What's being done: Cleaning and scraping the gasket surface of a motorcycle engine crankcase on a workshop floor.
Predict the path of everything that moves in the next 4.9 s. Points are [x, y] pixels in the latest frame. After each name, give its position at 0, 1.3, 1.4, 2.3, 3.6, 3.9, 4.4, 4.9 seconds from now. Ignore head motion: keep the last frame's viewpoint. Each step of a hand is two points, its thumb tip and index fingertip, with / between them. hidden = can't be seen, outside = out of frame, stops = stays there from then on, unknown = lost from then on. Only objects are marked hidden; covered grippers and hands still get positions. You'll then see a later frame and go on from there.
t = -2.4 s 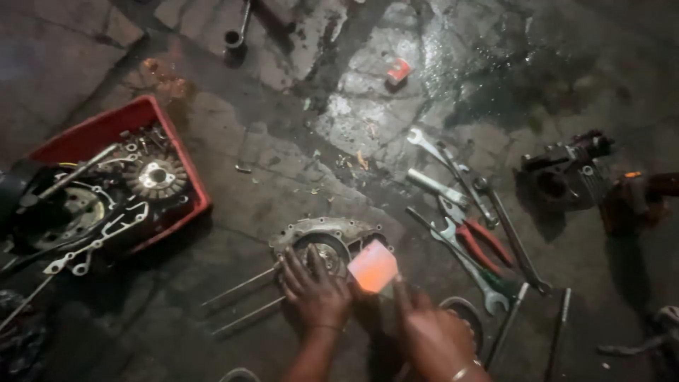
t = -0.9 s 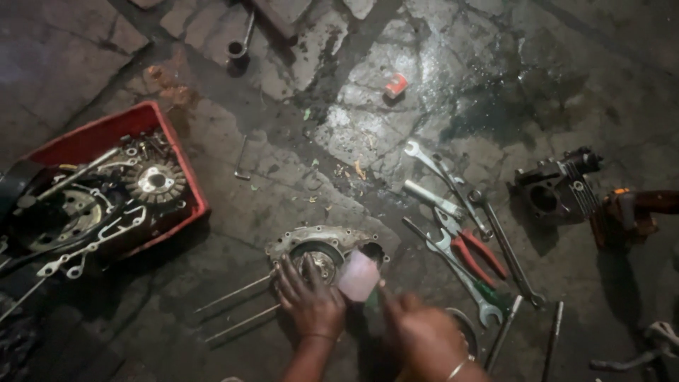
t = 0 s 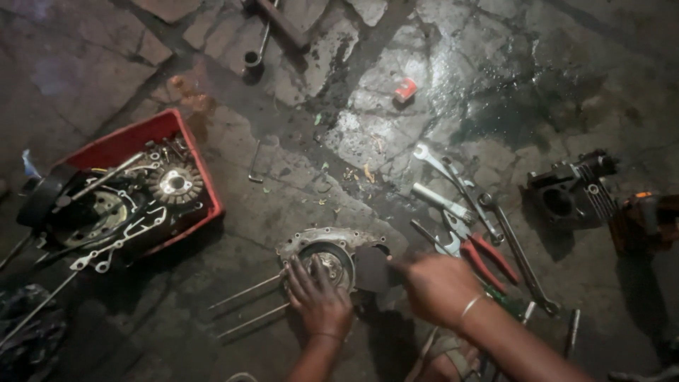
wide-blade scraper with green handle: [373, 270] [356, 267] [353, 265] [358, 263] [327, 249] [336, 250] [311, 249] [307, 251]
right hand: [421, 287]/[394, 265] [385, 320]/[379, 283] [387, 310]/[374, 272] [406, 300]/[379, 264] [374, 276]/[347, 243] [388, 267]/[355, 247] [359, 256]/[330, 240] [357, 252]/[328, 238]

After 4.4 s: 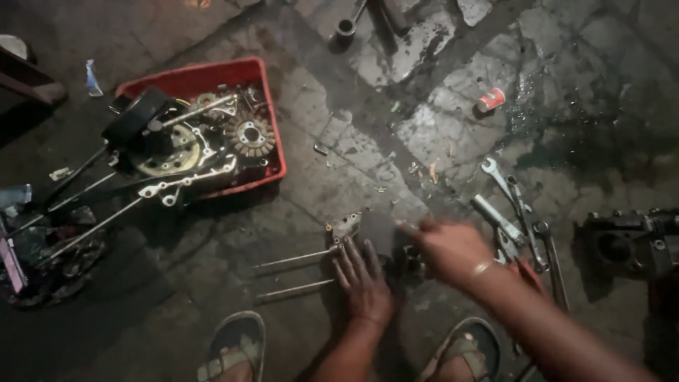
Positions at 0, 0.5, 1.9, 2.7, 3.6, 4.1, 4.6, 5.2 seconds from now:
wide-blade scraper with green handle: [380, 230] [377, 231] [383, 232] [356, 240] [370, 236] [418, 283] [377, 321] [355, 282]
silver crankcase half with two long studs: [371, 249] [376, 253] [375, 257] [370, 262] [372, 261] [376, 266] [380, 262] [382, 259]
left hand: [385, 273]/[364, 241] [379, 273]/[366, 243] [368, 288]/[309, 261] [327, 283]/[304, 250] [328, 281]/[307, 249] [270, 312]/[292, 270] [319, 296]/[319, 248] [315, 290]/[323, 244]
right hand: [430, 248]/[401, 226] [431, 244]/[402, 224] [430, 244]/[396, 212] [402, 271]/[377, 233] [405, 261]/[376, 223] [477, 323]/[442, 288] [416, 363]/[401, 341] [362, 336]/[364, 301]

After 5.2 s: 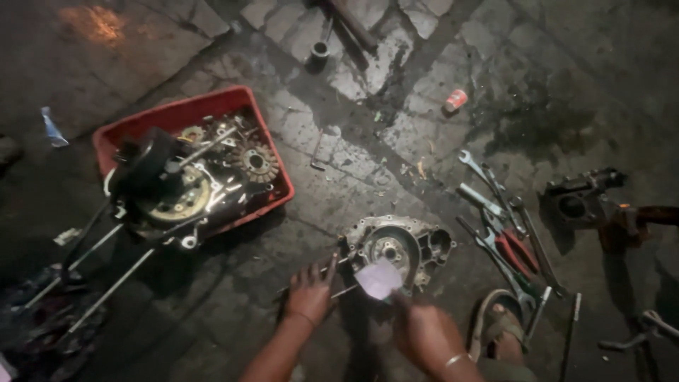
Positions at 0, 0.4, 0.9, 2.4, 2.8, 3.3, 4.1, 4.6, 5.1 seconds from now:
wide-blade scraper with green handle: [380, 280] [369, 267] [372, 288] [365, 262] [367, 247] [373, 236] [397, 225] [411, 288] [419, 279]
silver crankcase half with two long studs: [395, 253] [385, 246] [384, 249] [387, 247] [391, 244] [390, 243] [381, 247] [388, 244] [387, 242]
right hand: [402, 326]/[393, 295] [383, 320]/[382, 284] [385, 333]/[379, 294] [370, 298]/[376, 267] [371, 296]/[375, 259] [372, 290]/[376, 259] [404, 250]/[406, 244] [413, 328]/[418, 301] [422, 315]/[423, 295]

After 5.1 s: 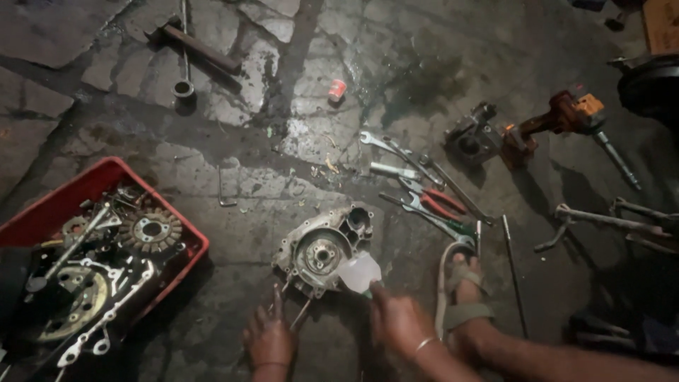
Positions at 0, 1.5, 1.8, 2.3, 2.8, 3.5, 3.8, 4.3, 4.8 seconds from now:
wide-blade scraper with green handle: [361, 273] [350, 237] [357, 250] [348, 237] [345, 241] [318, 241] [328, 234] [318, 233] [310, 235]
left hand: [295, 322]/[275, 287] [286, 324]/[274, 289] [291, 326]/[274, 289] [288, 332]/[272, 291] [282, 331]/[272, 295] [287, 333]/[274, 296] stops
right hand: [375, 306]/[371, 286] [367, 265]/[362, 247] [371, 276]/[367, 260] [365, 267]/[358, 250] [370, 256]/[360, 244] [349, 249]/[332, 238] [359, 241]/[342, 233] [355, 231]/[330, 226] [327, 228]/[320, 216]

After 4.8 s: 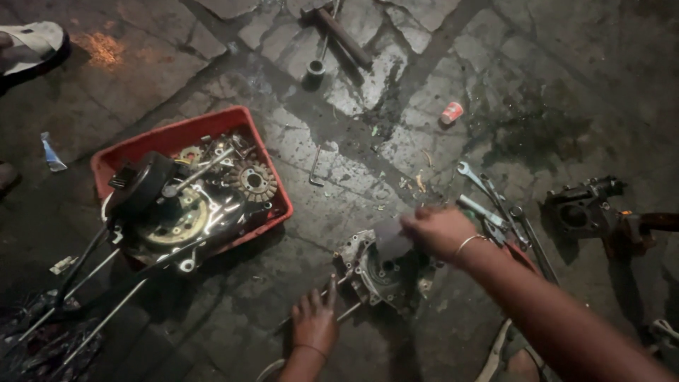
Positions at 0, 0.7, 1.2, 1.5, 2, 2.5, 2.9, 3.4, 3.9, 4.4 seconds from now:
wide-blade scraper with green handle: [393, 239] [385, 248] [385, 249] [385, 257] [381, 251] [384, 269] [398, 283] [448, 329] [410, 339] [387, 317]
silver crankcase half with two long studs: [386, 270] [385, 268] [385, 269] [383, 268] [383, 268] [381, 269] [387, 265] [399, 275] [390, 272] [339, 260]
left hand: [328, 316]/[331, 278] [329, 312]/[331, 277] [327, 311]/[330, 278] [327, 310]/[330, 278] [326, 311]/[330, 279] [327, 313]/[333, 278] [327, 313]/[333, 278] [352, 350]/[346, 323] [380, 357]/[348, 331] [360, 347]/[355, 342]
right hand: [412, 239]/[409, 225] [396, 238]/[399, 232] [401, 251]/[397, 240] [396, 252]/[393, 243] [400, 246]/[396, 240] [400, 261]/[396, 256] [418, 276]/[408, 268] [473, 363]/[469, 359] [401, 366]/[417, 354] [376, 353]/[407, 318]

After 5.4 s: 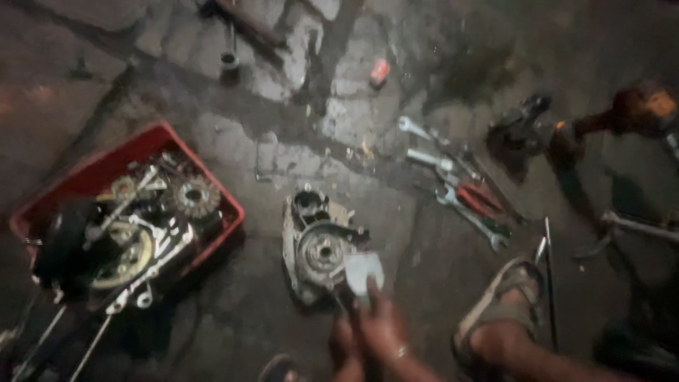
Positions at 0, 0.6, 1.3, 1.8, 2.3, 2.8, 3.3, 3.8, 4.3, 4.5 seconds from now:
wide-blade scraper with green handle: [364, 274] [371, 262] [373, 261] [374, 258] [369, 263] [400, 252] [388, 254] [389, 250] [381, 249] [384, 252]
left hand: [368, 333]/[362, 335] [365, 303]/[355, 308] [367, 300]/[361, 306] [371, 311]/[368, 322] [353, 311]/[357, 321] [378, 310]/[356, 328] [376, 315]/[323, 307] [365, 320]/[322, 295] [370, 315]/[326, 294] [364, 314]/[325, 293]
right hand: [359, 299]/[372, 270] [364, 298]/[376, 271] [367, 295]/[378, 272] [368, 288]/[382, 264] [367, 287]/[380, 260] [398, 279]/[404, 255] [403, 284]/[398, 258] [412, 271]/[392, 249] [394, 273]/[382, 244] [398, 275]/[386, 246]

